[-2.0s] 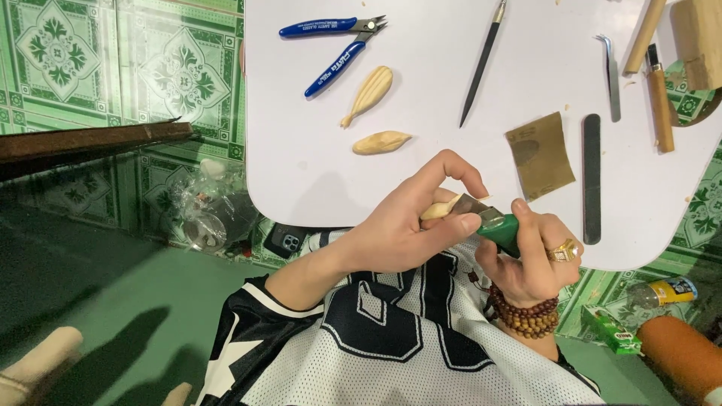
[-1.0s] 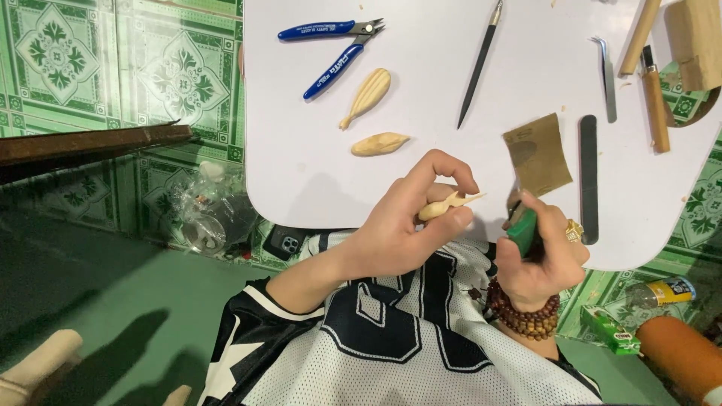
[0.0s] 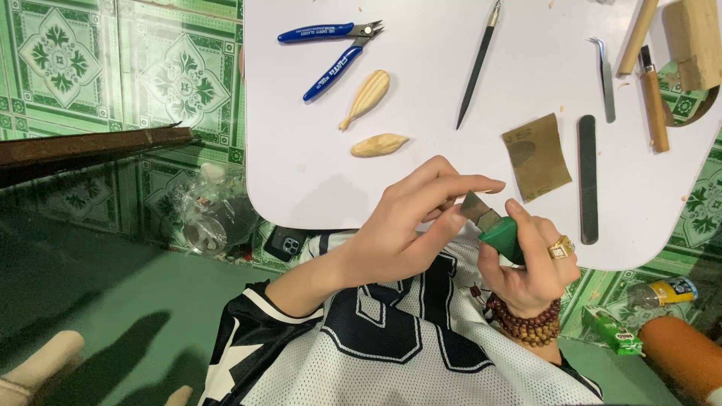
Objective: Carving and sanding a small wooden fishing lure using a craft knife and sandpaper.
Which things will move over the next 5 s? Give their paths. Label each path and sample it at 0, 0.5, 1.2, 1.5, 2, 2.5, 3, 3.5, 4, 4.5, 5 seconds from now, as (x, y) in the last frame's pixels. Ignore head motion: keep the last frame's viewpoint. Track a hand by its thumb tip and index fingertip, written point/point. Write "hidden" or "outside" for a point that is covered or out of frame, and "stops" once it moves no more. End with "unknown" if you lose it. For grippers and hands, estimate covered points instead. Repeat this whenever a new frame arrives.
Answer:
small wooden fish lure with thin tail: (449, 206) (452, 206) (457, 206) (460, 206) (454, 214) (468, 220) (475, 213) (477, 220) (473, 219) (473, 210) (479, 211)
green-handled knife: (501, 235) (505, 232) (503, 232) (544, 228) (548, 226) (544, 211) (542, 245) (512, 246) (506, 246) (517, 243) (498, 240)
left hand: (461, 209)/(495, 187) (469, 215)/(500, 186) (471, 214)/(488, 186) (459, 210)/(488, 182) (461, 215)/(478, 192) (476, 221)/(496, 193) (475, 228)/(485, 200) (478, 236)/(486, 214) (474, 232)/(478, 214) (471, 225)/(484, 199) (471, 235)/(484, 202)
right hand: (491, 242)/(510, 206) (491, 241)/(525, 204) (490, 241)/(525, 208) (525, 238)/(557, 203) (510, 231)/(511, 202) (492, 219)/(489, 214) (525, 259)/(515, 224) (505, 244)/(503, 219) (497, 242)/(497, 215) (511, 253)/(524, 210) (491, 248)/(511, 213)

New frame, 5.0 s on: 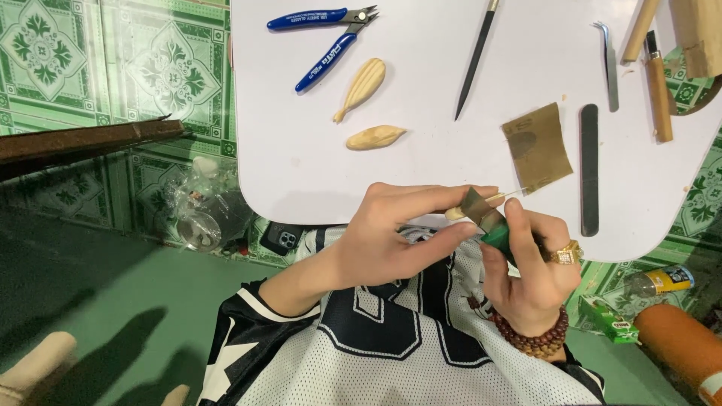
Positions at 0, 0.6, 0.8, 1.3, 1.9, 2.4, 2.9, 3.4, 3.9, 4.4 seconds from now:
small wooden fish lure with thin tail: (478, 205) (410, 158) (377, 153) (396, 149) hidden (630, 248) (633, 256) (637, 243) (648, 223) (668, 247)
green-handled knife: (498, 233) (481, 217) (460, 171) (468, 196) stops
slim black craft knife: (476, 55) (476, 55) (476, 55) (485, 37) hidden hidden hidden hidden hidden hidden
left hand: (470, 230)/(484, 195) (414, 173)/(426, 144) (389, 157)/(395, 143) (415, 153)/(421, 136) unknown
right hand: (490, 242)/(511, 206) (475, 226)/(479, 187) (449, 173)/(467, 150) (486, 39)/(498, 51) outside (719, 231)/outside (718, 226)/outside outside (706, 182)/outside (708, 204)/outside

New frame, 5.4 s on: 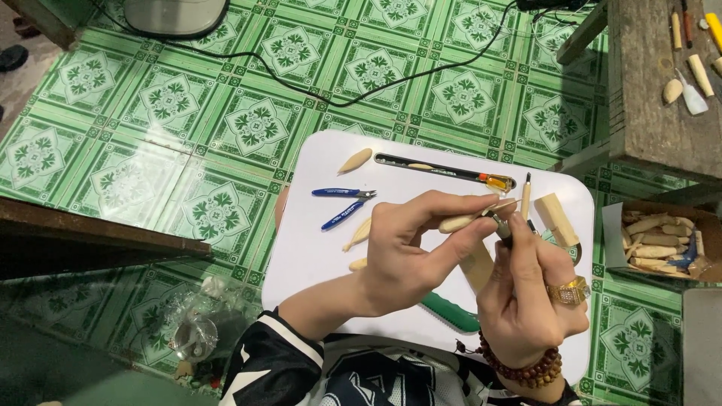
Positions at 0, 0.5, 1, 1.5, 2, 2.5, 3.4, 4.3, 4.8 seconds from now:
small wooden fish lure with thin tail: (472, 219) (466, 224) (472, 222) (497, 251) (501, 251) (493, 225) (489, 222) stops
slim black craft knife: (505, 233) (502, 233) (533, 242) (577, 265) (588, 262) (541, 249) (521, 243) (517, 242) (510, 238)
left hand: (486, 230)/(490, 198) (482, 233)/(483, 207) (502, 236)/(496, 202) (508, 285)/(500, 240) (501, 258)/(512, 246) (482, 231)/(498, 221) (487, 239)/(500, 207) (493, 232)/(507, 203) (495, 235)/(502, 209)
right hand: (506, 237)/(524, 220) (503, 239)/(518, 221) (532, 247)/(551, 224) (538, 257)/(523, 240) (542, 246)/(534, 242) (555, 258)/(546, 235) (523, 250)/(524, 222) (520, 246)/(518, 228) (510, 247)/(512, 221)

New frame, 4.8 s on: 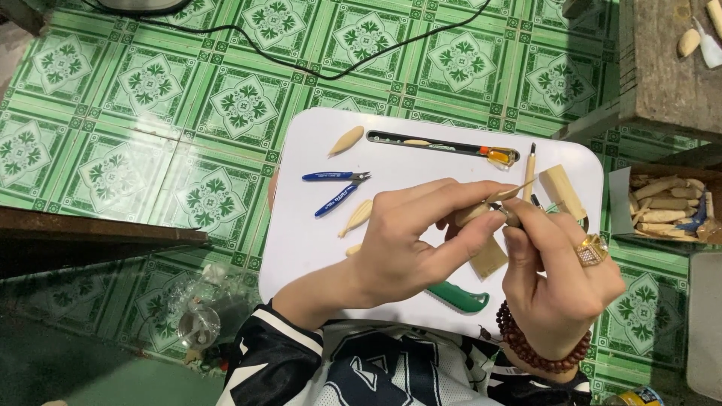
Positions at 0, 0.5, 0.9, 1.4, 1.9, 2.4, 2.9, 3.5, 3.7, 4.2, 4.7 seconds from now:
small wooden fish lure with thin tail: (487, 203) (492, 203) (490, 201) (493, 204) (493, 200) (494, 205) (497, 205) (497, 209) (496, 209) (496, 214) (500, 215)
right hand: (512, 230)/(514, 200) (510, 232)/(514, 200) (510, 227)/(510, 196) (508, 227)/(515, 201) (508, 230)/(515, 197) (512, 232)/(519, 200) (510, 233)/(519, 204) (518, 236)/(521, 207) (517, 234)/(520, 208) (519, 239)/(520, 211) (519, 238)/(520, 214)

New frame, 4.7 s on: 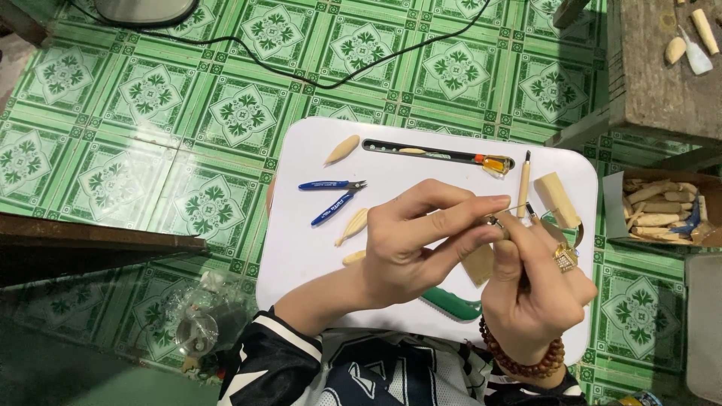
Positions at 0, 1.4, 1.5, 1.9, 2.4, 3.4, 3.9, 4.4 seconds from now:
small wooden fish lure with thin tail: (485, 217) (478, 215) (480, 216) (474, 217) (478, 202) (469, 213) (466, 219) (460, 219)
slim black craft knife: (501, 228) (496, 223) (497, 223) (499, 220) (547, 230) (503, 234) (498, 231) (492, 227)
left hand: (488, 231)/(496, 198) (490, 229)/(492, 196) (490, 228)/(491, 197) (490, 230)/(481, 199) (478, 214)/(485, 174) (457, 223)/(482, 202) (470, 225)/(490, 203) (466, 220)/(480, 204)
right hand: (506, 239)/(508, 217) (504, 239)/(504, 212) (502, 237)/(506, 211) (500, 237)/(508, 212) (549, 237)/(544, 210) (504, 242)/(505, 218) (500, 244)/(505, 211) (493, 243)/(500, 211)

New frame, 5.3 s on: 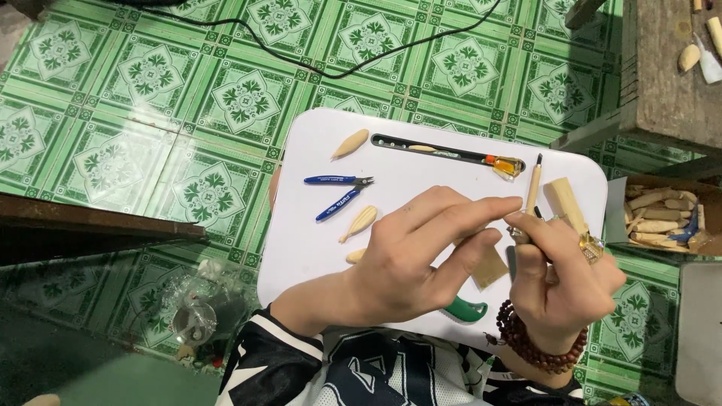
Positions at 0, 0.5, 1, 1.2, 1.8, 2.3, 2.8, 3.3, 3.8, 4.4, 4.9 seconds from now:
small wooden fish lure with thin tail: (474, 235) (489, 239) (486, 250) (487, 235) (474, 232) (472, 233) (475, 230) (478, 227) (482, 225) (496, 254) (503, 276)
slim black craft knife: (520, 237) (522, 238) (518, 237) (521, 238) hidden hidden hidden hidden (550, 247) (587, 255) (587, 276)
left hand: (489, 235)/(507, 202) (512, 252)/(502, 219) (512, 252)/(496, 216) (497, 245)/(495, 207) (490, 241)/(493, 219) (493, 238)/(487, 218) (487, 235)/(482, 227) (482, 233)/(479, 225) (480, 240)/(500, 213) (496, 285)/(497, 256) (505, 288)/(517, 264)
right hand: (529, 248)/(517, 214) (523, 241)/(522, 217) (521, 251)/(516, 219) (526, 247)/(515, 221) (512, 248)/(506, 229) (508, 248)/(500, 231) (509, 250)/(494, 235) (501, 246)/(487, 238) (531, 256)/(528, 227) (540, 245)/(531, 240) (544, 268)/(530, 257)

